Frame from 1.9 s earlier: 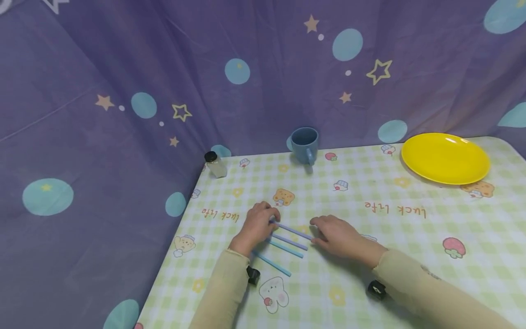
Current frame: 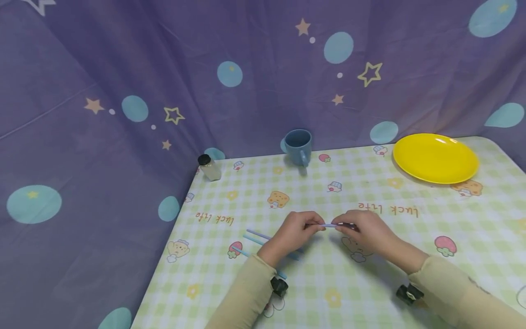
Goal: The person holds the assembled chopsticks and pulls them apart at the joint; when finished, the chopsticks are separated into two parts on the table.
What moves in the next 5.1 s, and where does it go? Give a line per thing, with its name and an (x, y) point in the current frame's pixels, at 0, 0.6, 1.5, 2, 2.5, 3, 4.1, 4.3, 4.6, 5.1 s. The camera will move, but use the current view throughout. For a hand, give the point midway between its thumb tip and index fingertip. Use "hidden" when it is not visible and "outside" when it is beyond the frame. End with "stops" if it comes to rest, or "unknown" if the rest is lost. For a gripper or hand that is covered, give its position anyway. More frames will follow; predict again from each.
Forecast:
purple chopstick handle half: (344, 226) (347, 226) (359, 221) (350, 229) stops
purple chopstick tip half: (316, 225) (320, 225) (320, 203) (328, 200) stops
purple chopstick handle half: (268, 238) (268, 238) (268, 238) (268, 238) (268, 238) (268, 238) (268, 238) (268, 238) (288, 239) (289, 238)
purple chopstick tip half: (258, 234) (258, 234) (258, 234) (258, 234) (258, 234) (258, 234) (258, 234) (258, 234) (268, 234) (269, 234)
left hand: (319, 227) (326, 224) (317, 204) (320, 201) (323, 200) (319, 200) (272, 228) (265, 233) stops
right hand: (328, 227) (332, 225) (351, 217) (346, 231) (344, 234) (342, 233) (298, 247) (295, 249) (294, 250) (297, 242)

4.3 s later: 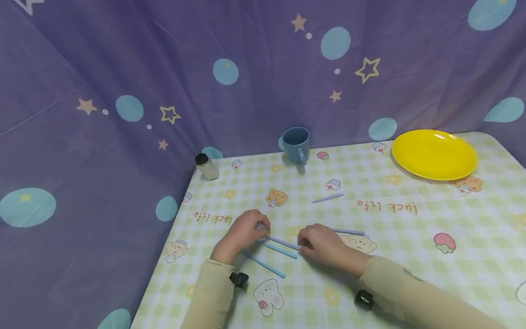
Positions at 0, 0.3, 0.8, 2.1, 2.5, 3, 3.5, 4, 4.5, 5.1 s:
purple chopstick handle half: (285, 243) (282, 245) (284, 244) (339, 231) (344, 230) (345, 227) stops
purple chopstick tip half: (265, 237) (264, 237) (266, 237) (312, 229) (317, 229) stops
left hand: (263, 232) (258, 237) (261, 235) (309, 229) (321, 228) (322, 228) (322, 229) (322, 229) stops
right hand: (294, 248) (293, 249) (295, 242) (324, 229) (324, 229) (327, 227) stops

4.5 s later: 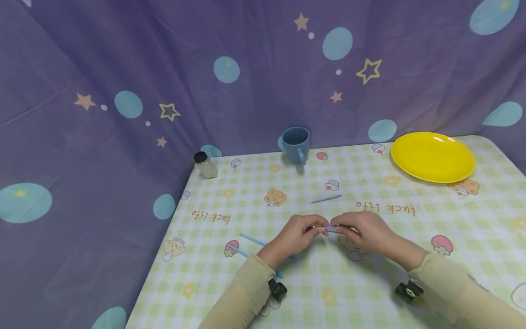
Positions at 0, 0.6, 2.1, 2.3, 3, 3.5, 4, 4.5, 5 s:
purple chopstick handle half: (344, 228) (345, 227) (346, 229) (346, 227) (346, 228) (345, 227) (344, 227) (352, 220) (357, 216)
purple chopstick tip half: (316, 228) (318, 227) (319, 229) (319, 228) (318, 228) (319, 227) (318, 228) (313, 219) (308, 209)
left hand: (322, 229) (324, 228) (325, 228) (325, 227) (324, 227) (325, 228) (325, 228) (313, 219) (303, 210)
right hand: (327, 228) (329, 227) (330, 229) (329, 229) (329, 229) (327, 229) (327, 228) (336, 222) (348, 218)

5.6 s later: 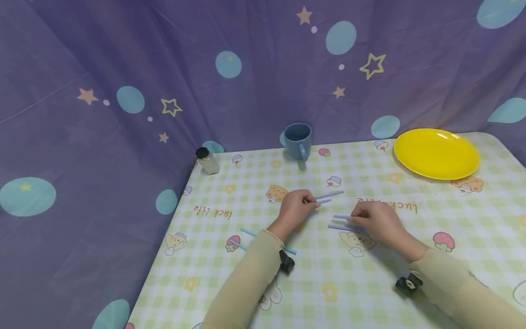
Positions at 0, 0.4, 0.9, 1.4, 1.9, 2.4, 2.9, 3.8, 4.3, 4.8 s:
purple chopstick tip half: (319, 202) (327, 199) stops
left hand: (312, 204) (320, 202) (323, 199) (322, 197) (317, 196) (312, 198) (310, 198) (265, 220) (248, 238) (251, 237)
right hand: (344, 221) (339, 224) (338, 225) (339, 225) (340, 228) (344, 229) (341, 226) (299, 241) (287, 252) (292, 247)

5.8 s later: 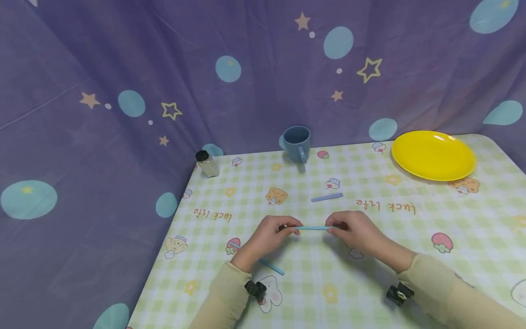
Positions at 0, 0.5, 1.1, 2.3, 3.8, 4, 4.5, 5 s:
blue chopstick handle half: (330, 228) (338, 228) (341, 227) (361, 213) (343, 222) stops
blue chopstick tip half: (301, 228) (309, 228) (313, 227) (304, 214) (328, 199) stops
left hand: (296, 230) (315, 229) (318, 227) (303, 213) (317, 201) (317, 201) (313, 198) (312, 200)
right hand: (321, 230) (319, 229) (324, 228) (353, 213) (342, 223) (342, 223) (340, 228) unknown

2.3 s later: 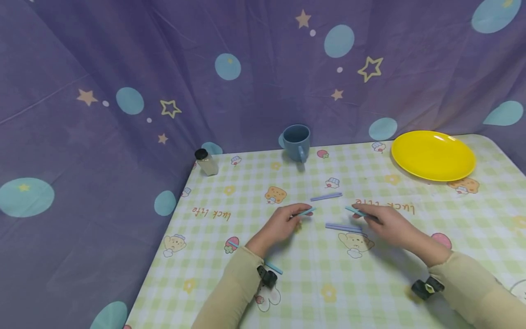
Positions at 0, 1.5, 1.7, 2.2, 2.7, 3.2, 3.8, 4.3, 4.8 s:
blue chopstick handle half: (360, 213) (342, 222) stops
blue chopstick tip half: (303, 213) (327, 198) stops
blue chopstick: (265, 264) (265, 264) (265, 264) (265, 264) (265, 264) (265, 264) (265, 264) (261, 258) (271, 254)
left hand: (302, 212) (316, 201) (316, 200) (313, 197) (312, 199) (299, 204) (264, 232) (240, 253) (246, 250)
right hand: (352, 212) (341, 223) (341, 223) (339, 227) unknown

